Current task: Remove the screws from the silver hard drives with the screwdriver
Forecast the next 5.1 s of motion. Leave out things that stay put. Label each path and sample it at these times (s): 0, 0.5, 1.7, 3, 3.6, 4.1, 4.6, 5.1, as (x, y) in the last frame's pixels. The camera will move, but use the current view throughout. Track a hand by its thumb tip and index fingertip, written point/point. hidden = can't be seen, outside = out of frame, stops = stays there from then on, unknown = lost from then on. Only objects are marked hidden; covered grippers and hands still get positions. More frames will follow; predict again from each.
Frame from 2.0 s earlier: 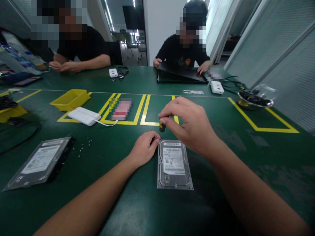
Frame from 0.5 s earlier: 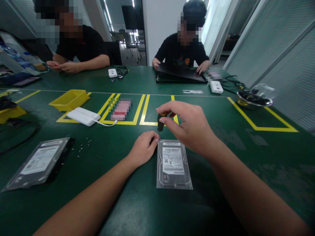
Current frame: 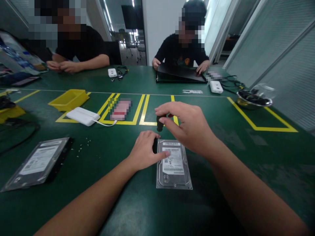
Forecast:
right hand: (162, 119)/(157, 117) (163, 118)/(161, 120) (163, 119)/(158, 117) (163, 117)/(159, 116) (169, 115)/(157, 116) (168, 116)/(156, 117) (164, 118)/(159, 119) (166, 117)/(157, 116)

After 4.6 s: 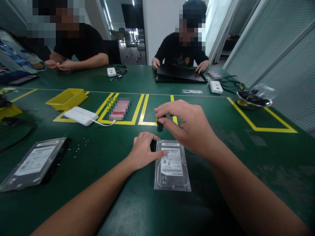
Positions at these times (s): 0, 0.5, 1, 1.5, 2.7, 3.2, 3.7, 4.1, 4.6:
right hand: (162, 119)/(157, 120) (165, 117)/(156, 116) (170, 116)/(155, 115) (167, 115)/(154, 113) (160, 116)/(153, 108) (163, 115)/(155, 114) (167, 114)/(156, 112) (167, 115)/(153, 111) (154, 119)/(154, 113)

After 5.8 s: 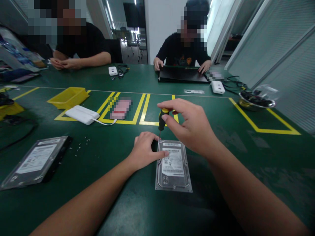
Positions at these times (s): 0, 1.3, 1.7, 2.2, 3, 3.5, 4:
black and yellow screwdriver: (162, 122) (162, 121) (186, 109) (206, 131) (208, 138) (210, 138) (211, 138)
left hand: (168, 153)/(160, 141) (168, 153)/(159, 142) (169, 154)/(160, 143) (169, 154)/(160, 142) (168, 153)/(160, 142) (168, 153)/(161, 141) (161, 142)/(158, 134)
right hand: (166, 116)/(157, 108) (152, 123)/(160, 117) (178, 105)/(179, 106) (197, 135)/(194, 127) (203, 151)/(200, 142) (205, 149)/(206, 143) (197, 157)/(193, 148)

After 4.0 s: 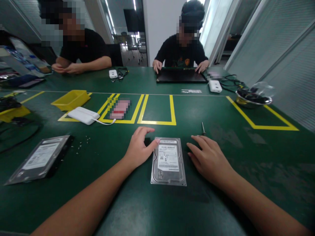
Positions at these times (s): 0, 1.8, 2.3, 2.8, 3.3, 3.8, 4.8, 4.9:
silver hard drive with white label: (41, 158) hidden (49, 149) stops
right hand: (192, 152)/(188, 145) (189, 156)/(186, 148) (189, 155)/(185, 148) (190, 155)/(186, 148) (190, 155)/(186, 148) (190, 155)/(187, 148) (181, 169)/(175, 149) (180, 169)/(175, 149)

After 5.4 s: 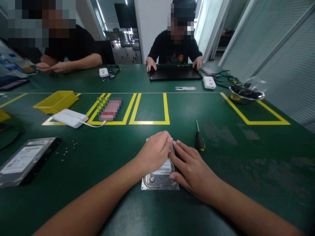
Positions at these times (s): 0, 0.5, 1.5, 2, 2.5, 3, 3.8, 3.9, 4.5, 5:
left hand: (172, 137)/(170, 147) (170, 138)/(167, 146) (171, 134)/(172, 138) (169, 137)/(172, 140) (168, 141)/(172, 139) (168, 138)/(173, 136) (169, 139)/(175, 134) (169, 139)/(175, 134) (170, 141)/(175, 134) (169, 141)/(172, 133)
right hand: (170, 175)/(167, 150) (168, 177)/(164, 153) stops

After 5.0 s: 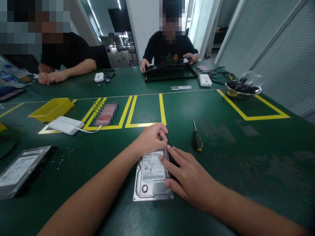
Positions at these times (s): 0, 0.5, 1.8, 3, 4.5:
black and yellow screwdriver: (197, 137) (197, 137) (195, 136) hidden (174, 119)
left hand: (165, 143)/(167, 135) (165, 144)/(167, 134) (167, 153)/(165, 155) (167, 156)/(164, 157) (166, 158)/(165, 146)
right hand: (166, 181)/(160, 158) (166, 181)/(160, 158) (193, 144)/(196, 139) unknown

